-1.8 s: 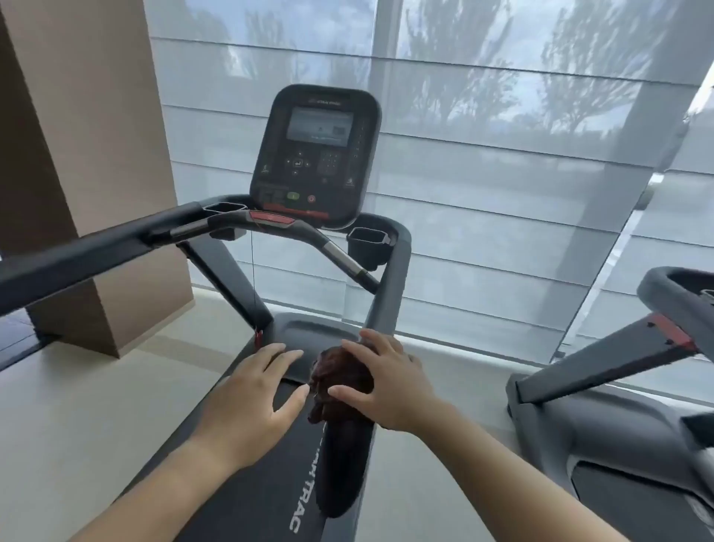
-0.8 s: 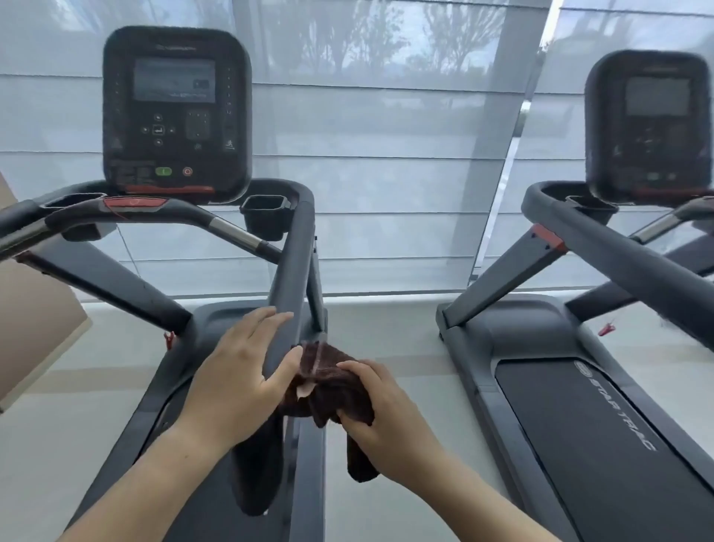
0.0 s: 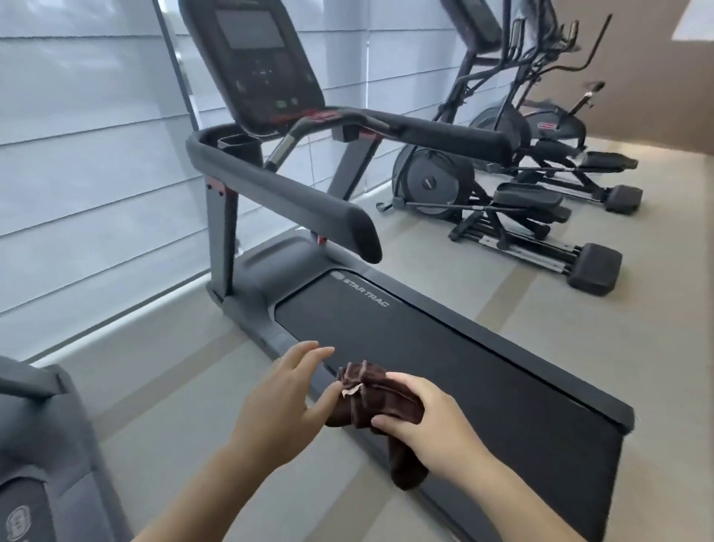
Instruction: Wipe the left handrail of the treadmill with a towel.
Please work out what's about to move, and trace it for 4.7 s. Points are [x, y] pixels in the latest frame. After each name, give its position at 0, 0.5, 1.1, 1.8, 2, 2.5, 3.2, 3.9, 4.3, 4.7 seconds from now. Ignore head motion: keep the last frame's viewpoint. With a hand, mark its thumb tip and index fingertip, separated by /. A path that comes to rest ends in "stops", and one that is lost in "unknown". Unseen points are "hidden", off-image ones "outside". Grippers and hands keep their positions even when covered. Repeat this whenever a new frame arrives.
dark brown towel: [379, 405] [421, 313] [380, 199] [340, 190] [350, 172] [320, 187] [290, 187] [274, 178] [260, 170] [251, 168]
left hand: [340, 380]/[336, 343] [380, 317]/[371, 291] [347, 214]/[339, 200] [327, 204]/[313, 198] [341, 200]/[324, 200] [357, 206]/[341, 209] [349, 201]/[317, 206] [313, 186]/[290, 189] [294, 183]/[278, 188] [288, 184]/[272, 191]
right hand: [373, 423]/[376, 378] [422, 319]/[426, 291] [383, 203]/[385, 183] [346, 197]/[336, 182] [356, 176]/[344, 163] [327, 194]/[306, 182] [296, 193]/[279, 184] [284, 183]/[265, 177] [269, 174]/[250, 168] [259, 172]/[243, 167]

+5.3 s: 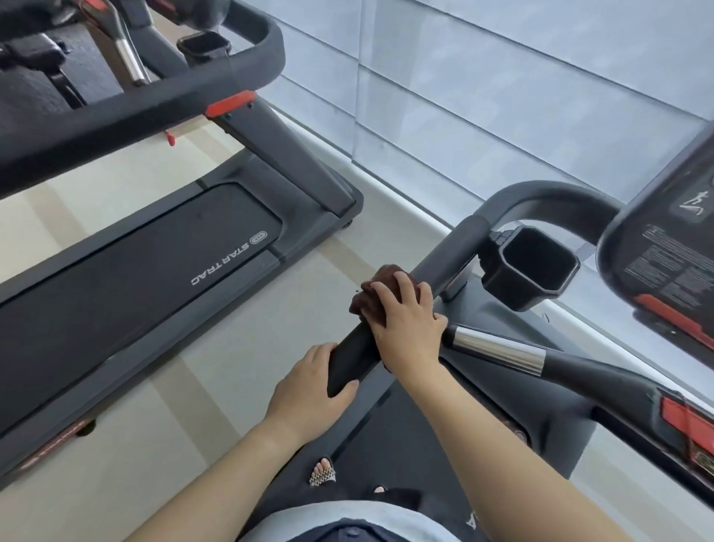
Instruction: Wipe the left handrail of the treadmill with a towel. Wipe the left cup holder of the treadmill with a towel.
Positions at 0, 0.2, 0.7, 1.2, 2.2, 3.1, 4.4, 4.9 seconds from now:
dark brown towel: [383, 295] [383, 293] [387, 289] [410, 269] [525, 221] [559, 223] [530, 252] [530, 252]
left hand: [356, 377]/[344, 347] [358, 372]/[344, 334] [360, 368]/[349, 337] [381, 351]/[369, 318] [480, 239]/[463, 223] [484, 234]/[473, 214] stops
right hand: [367, 309]/[375, 284] [363, 307]/[376, 282] [367, 294]/[381, 275] [390, 277]/[399, 258] [515, 220]/[519, 209] [548, 227]/[556, 214] [517, 261]/[524, 243] [514, 261]/[523, 242]

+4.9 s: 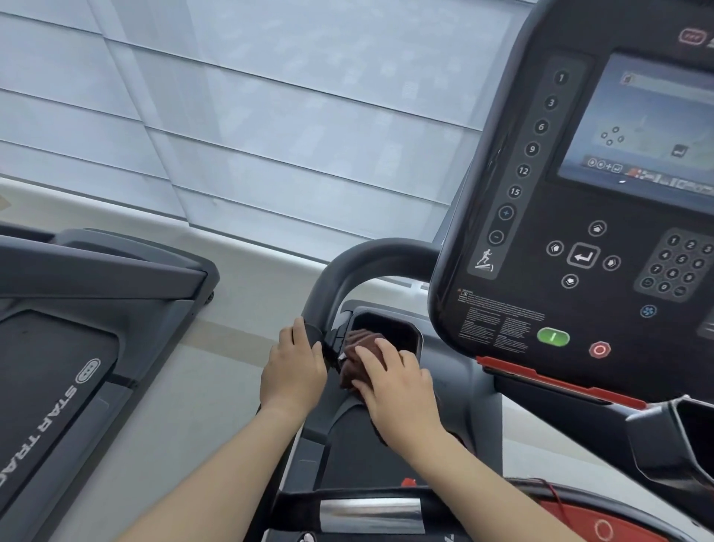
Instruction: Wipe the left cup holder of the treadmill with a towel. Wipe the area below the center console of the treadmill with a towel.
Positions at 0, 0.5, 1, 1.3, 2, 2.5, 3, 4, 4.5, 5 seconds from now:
dark brown towel: [368, 356] [397, 335] [396, 340] [389, 384] [405, 468] [359, 495] [425, 496] [572, 492] [580, 495] [658, 520]
left hand: [315, 345]/[297, 320] [314, 343]/[297, 320] [316, 342]/[298, 319] [315, 343]/[297, 320] [272, 451]/[262, 406] [252, 514]/[243, 463] [251, 517]/[241, 467] [492, 525]/[490, 467] [523, 520]/[514, 473] [584, 480]/[576, 463]
right hand: [355, 376]/[357, 345] [389, 358]/[392, 331] [387, 356]/[392, 332] [385, 394]/[386, 360] [391, 485]/[388, 444] outside/[316, 502] [403, 518]/[399, 478] [544, 500]/[564, 470] [563, 505]/[572, 470] [633, 525]/[648, 493]

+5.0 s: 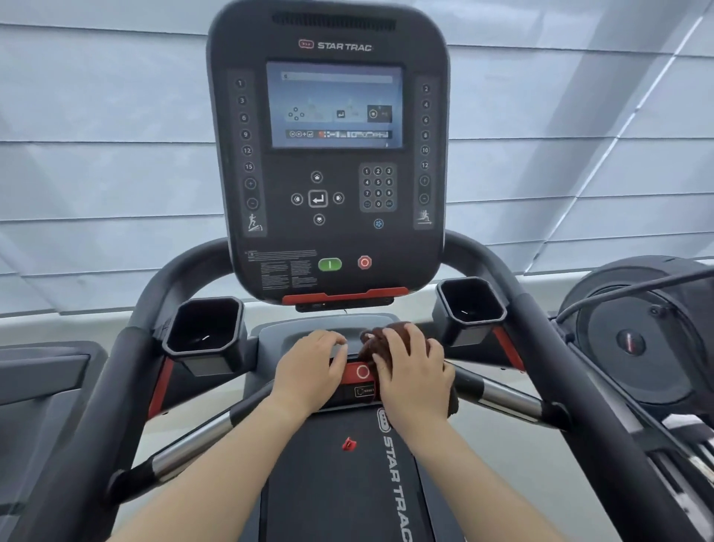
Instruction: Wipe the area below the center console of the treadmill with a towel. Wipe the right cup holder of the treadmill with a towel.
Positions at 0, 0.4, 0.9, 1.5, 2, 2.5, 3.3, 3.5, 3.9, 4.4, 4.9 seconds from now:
dark brown towel: [393, 350] [397, 348] [432, 350] [460, 369] [494, 385] [521, 394] [530, 286] [509, 277] [491, 272] [485, 275] [485, 275]
left hand: [343, 345]/[346, 340] [349, 351]/[350, 354] [390, 370]/[388, 347] [419, 370]/[418, 353] [464, 377]/[464, 368] [478, 376]/[479, 375] [482, 296]/[484, 290] [468, 293]/[471, 287] [454, 305]/[451, 291] [451, 309]/[437, 287] [452, 309]/[438, 288]
right hand: [377, 360]/[386, 336] [381, 346]/[389, 328] [422, 350]/[431, 331] [456, 370]/[463, 350] [494, 379]/[497, 362] [518, 392]/[523, 375] [531, 279]/[536, 263] [507, 276]/[510, 260] [478, 281]/[478, 269] stops

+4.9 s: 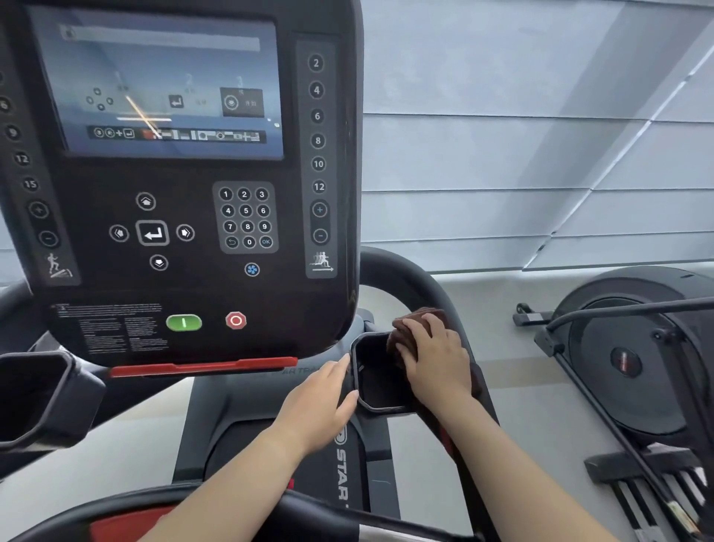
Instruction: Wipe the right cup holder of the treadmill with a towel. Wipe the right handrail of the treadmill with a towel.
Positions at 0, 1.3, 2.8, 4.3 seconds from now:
dark brown towel: [417, 334] [409, 339] [414, 383] [479, 416]
left hand: [357, 387]/[350, 349] [309, 393]/[315, 370] [326, 387]/[335, 363] [415, 442]/[434, 390]
right hand: [403, 341]/[405, 319] [395, 350]/[402, 321] [408, 404]/[405, 365] [468, 419]/[492, 387]

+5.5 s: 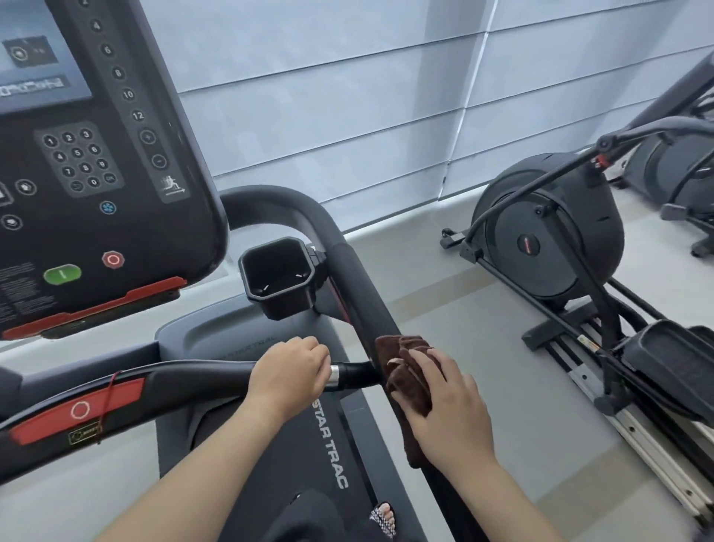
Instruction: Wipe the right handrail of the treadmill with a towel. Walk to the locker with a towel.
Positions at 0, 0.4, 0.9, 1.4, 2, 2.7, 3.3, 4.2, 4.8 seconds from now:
dark brown towel: [407, 378] [398, 370] [464, 485] [487, 534] outside outside hidden hidden hidden
left hand: [327, 359]/[316, 371] [328, 357]/[332, 355] [381, 442]/[394, 418] [441, 484]/[454, 464] outside outside unknown
right hand: [395, 394]/[409, 354] [387, 384]/[399, 345] [442, 505]/[469, 459] outside/[502, 501] outside outside unknown

